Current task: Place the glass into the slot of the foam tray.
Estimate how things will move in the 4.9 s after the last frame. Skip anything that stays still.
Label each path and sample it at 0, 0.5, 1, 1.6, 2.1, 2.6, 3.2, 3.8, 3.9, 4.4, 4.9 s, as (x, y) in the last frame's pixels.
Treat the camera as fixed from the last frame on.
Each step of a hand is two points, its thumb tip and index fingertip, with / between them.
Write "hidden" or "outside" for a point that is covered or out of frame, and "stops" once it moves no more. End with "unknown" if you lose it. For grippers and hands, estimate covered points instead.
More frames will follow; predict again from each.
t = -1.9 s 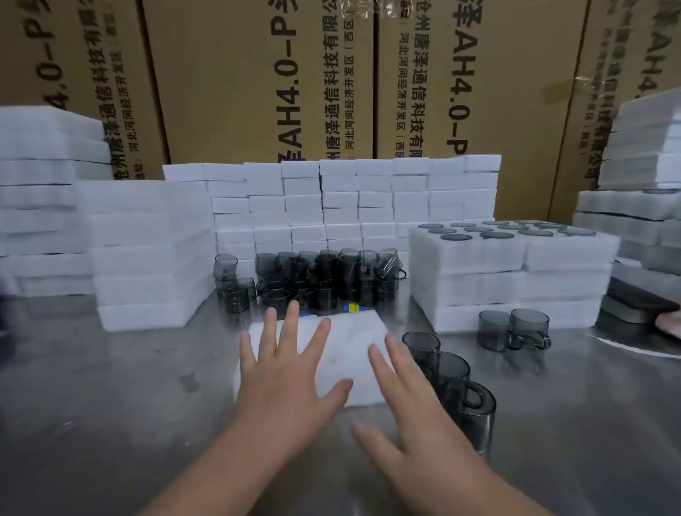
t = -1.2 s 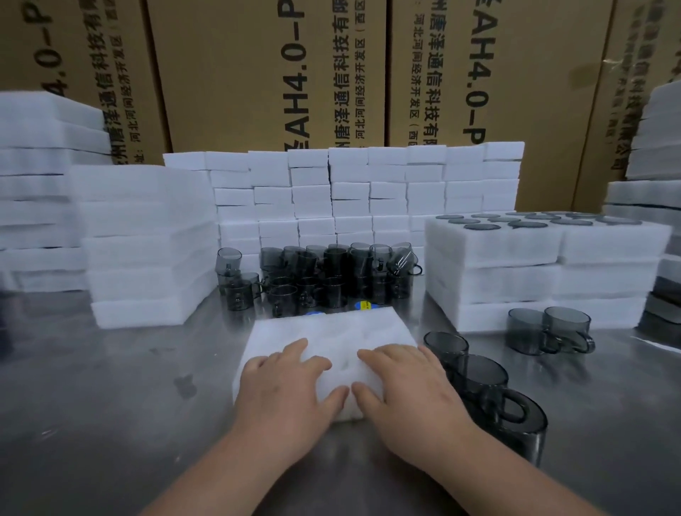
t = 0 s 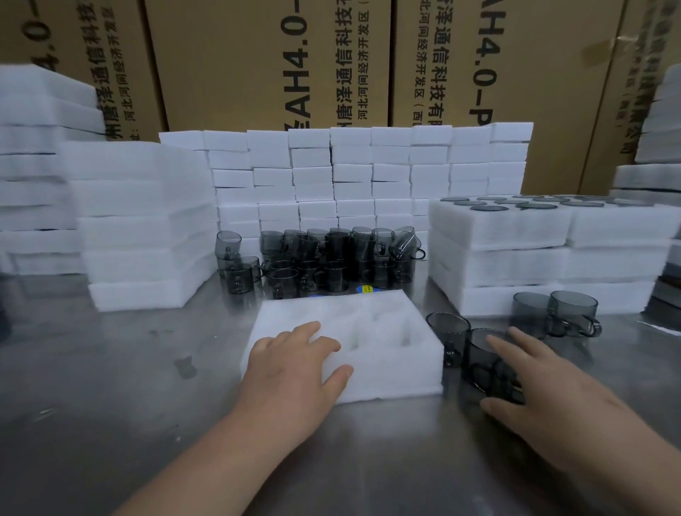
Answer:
smoky glass mug: (515, 392) (453, 279) (459, 285) (417, 295) (399, 300) (344, 285) (348, 293) (365, 298) (372, 299) (388, 297) (385, 302)
left hand: (352, 353)/(345, 328) (351, 351)/(343, 334) (360, 352)/(347, 310) (365, 348)/(348, 302) (410, 338)/(378, 265) (363, 326)/(338, 264) (362, 334)/(334, 270) (361, 325)/(361, 272) (360, 331)/(365, 275) (350, 326)/(355, 278) (364, 328)/(365, 288)
right hand: (464, 390)/(479, 312) (428, 283)/(442, 226) (454, 263)/(462, 236) (408, 305)/(440, 248) (394, 319)/(432, 248) (379, 303)/(383, 257) (386, 347)/(389, 260) (380, 341)/(393, 263) (382, 337)/(399, 264) (392, 314)/(406, 264) (372, 328)/(411, 263)

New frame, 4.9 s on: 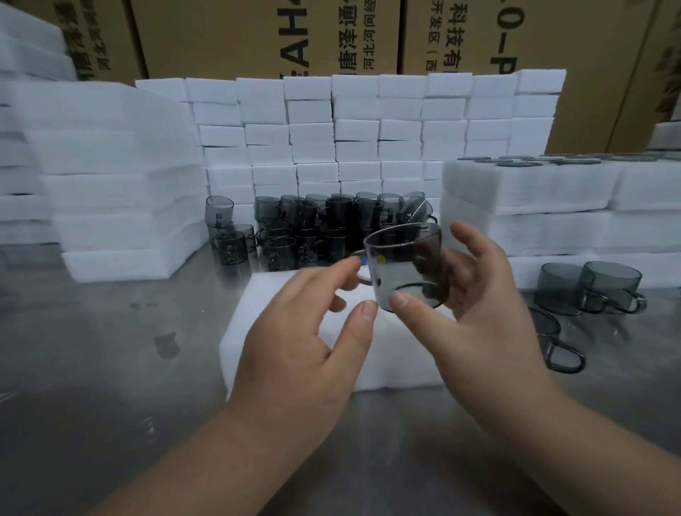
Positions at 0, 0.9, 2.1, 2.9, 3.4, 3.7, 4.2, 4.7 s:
smoky glass mug: (406, 267) (327, 269) (299, 254) (362, 279) (382, 285) (352, 266) (333, 276) (378, 276)
left hand: (376, 302)/(376, 251) (380, 297)/(347, 243) (278, 235)/(306, 240) (326, 250)/(384, 271) (337, 258)/(379, 301) (355, 254)/(325, 271) (369, 289)/(314, 262) (395, 324)/(391, 282)
right hand: (385, 303)/(437, 219) (393, 342)/(385, 245) (416, 322)/(422, 232) (398, 307)/(388, 249) (421, 276)/(386, 321) (435, 262)/(419, 248) (436, 266)/(430, 240) (385, 309)/(387, 259)

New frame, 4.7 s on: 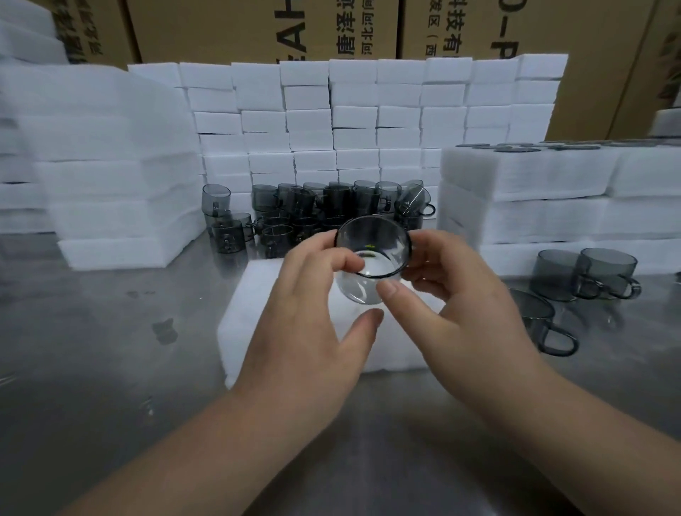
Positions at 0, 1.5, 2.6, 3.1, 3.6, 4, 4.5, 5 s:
smoky glass mug: (372, 259) (410, 276) (409, 278) (406, 275) (413, 279) (407, 282) (395, 291) (389, 294)
left hand: (390, 307)/(386, 264) (370, 319)/(368, 268) (371, 317)/(371, 277) (370, 319)/(370, 282) (367, 318)/(366, 278) (367, 317)/(368, 275) (363, 310)/(370, 279) (363, 313)/(370, 278)
right hand: (379, 290)/(382, 242) (384, 280)/(394, 238) (375, 292)/(402, 245) (372, 292)/(403, 249) (379, 284)/(401, 240) (384, 288)/(398, 251) (378, 302)/(372, 247) (395, 276)/(380, 254)

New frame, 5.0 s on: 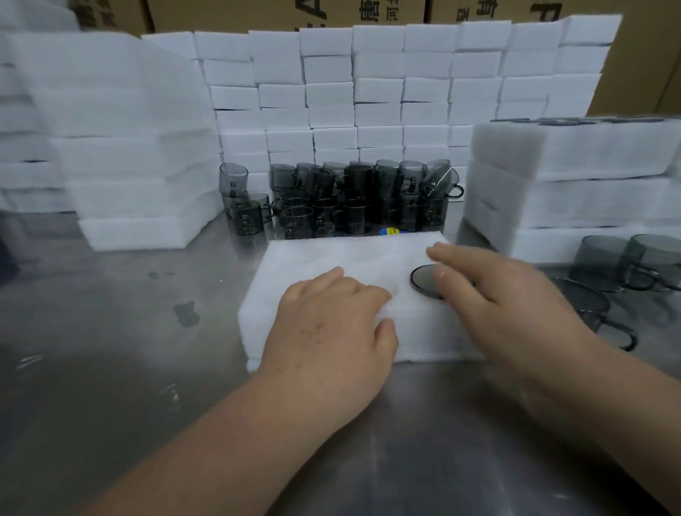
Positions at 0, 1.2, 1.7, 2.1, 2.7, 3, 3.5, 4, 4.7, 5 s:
smoky glass mug: (434, 282) (448, 286) stops
smoky glass mug: hidden (488, 267) (441, 247) (410, 273) (383, 245) (383, 245) (392, 242) (398, 234) (401, 235) (400, 241)
left hand: (396, 301)/(402, 263) (401, 306)/(399, 265) (418, 301)/(372, 202) (443, 311)/(390, 205) (412, 277)/(368, 200) (411, 275)/(372, 206) (375, 273)/(351, 198) (383, 274)/(368, 198) (391, 268)/(365, 201) (392, 265)/(365, 205)
right hand: (435, 261)/(414, 237) (496, 259)/(456, 240) (472, 233)/(443, 210) (439, 261)/(418, 217) (405, 301)/(415, 207) (400, 293)/(410, 241) (409, 280)/(403, 239) (419, 278)/(414, 240) (421, 277)/(409, 235) (419, 285)/(392, 243)

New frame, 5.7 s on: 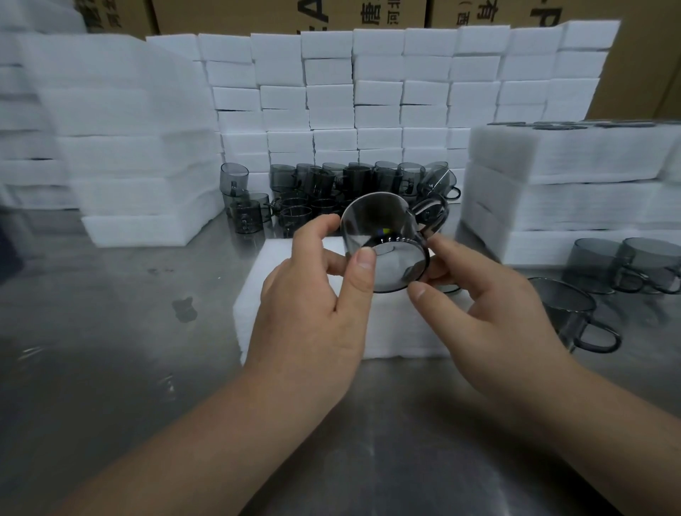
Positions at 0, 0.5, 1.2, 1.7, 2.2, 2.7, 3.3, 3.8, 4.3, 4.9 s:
smoky glass mug: (385, 241) (388, 224) (373, 223) (360, 234) (362, 210) (342, 203) (370, 229) (414, 249) (393, 258) (347, 243)
left hand: (374, 255)/(361, 216) (384, 265)/(374, 218) (369, 243)/(361, 184) (402, 259)/(356, 197) (356, 227)/(352, 207) (295, 196)/(388, 236) (423, 275)/(359, 195) (396, 260)/(396, 214) (399, 252)/(374, 180) (368, 249)/(337, 224)
right hand: (404, 285)/(389, 238) (405, 289)/(402, 214) (401, 297)/(398, 213) (399, 304)/(380, 219) (408, 301)/(414, 202) (406, 305)/(408, 209) (414, 309)/(419, 201) (412, 291)/(409, 213) (402, 301)/(392, 220) (430, 266)/(417, 245)

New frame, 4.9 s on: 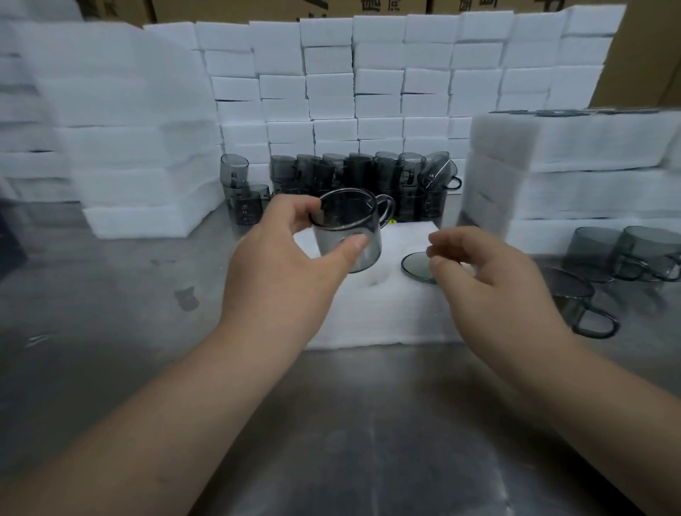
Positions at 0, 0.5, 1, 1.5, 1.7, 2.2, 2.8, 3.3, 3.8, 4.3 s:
smoky glass mug: (347, 230) (361, 246) (361, 253) (362, 257) (363, 271) stops
smoky glass mug: (564, 299) (564, 299) (564, 299) (564, 299) (564, 299) (564, 299) (529, 308) (487, 214) (403, 262) (367, 223)
left hand: (368, 236)/(337, 211) (388, 253)/(341, 225) (393, 261)/(341, 219) (394, 263)/(332, 238) (401, 266)/(339, 227) (396, 279)/(373, 251) (394, 281)/(372, 251) (397, 280)/(369, 225) (428, 282)/(395, 220) (391, 223)/(376, 212)
right hand: (430, 253)/(416, 233) (419, 267)/(404, 245) (414, 267)/(401, 251) (412, 268)/(399, 257) (410, 269)/(398, 259) (426, 259)/(408, 241) (504, 265)/(466, 235) (506, 202)/(474, 172) (417, 254)/(387, 204) (399, 279)/(433, 163)

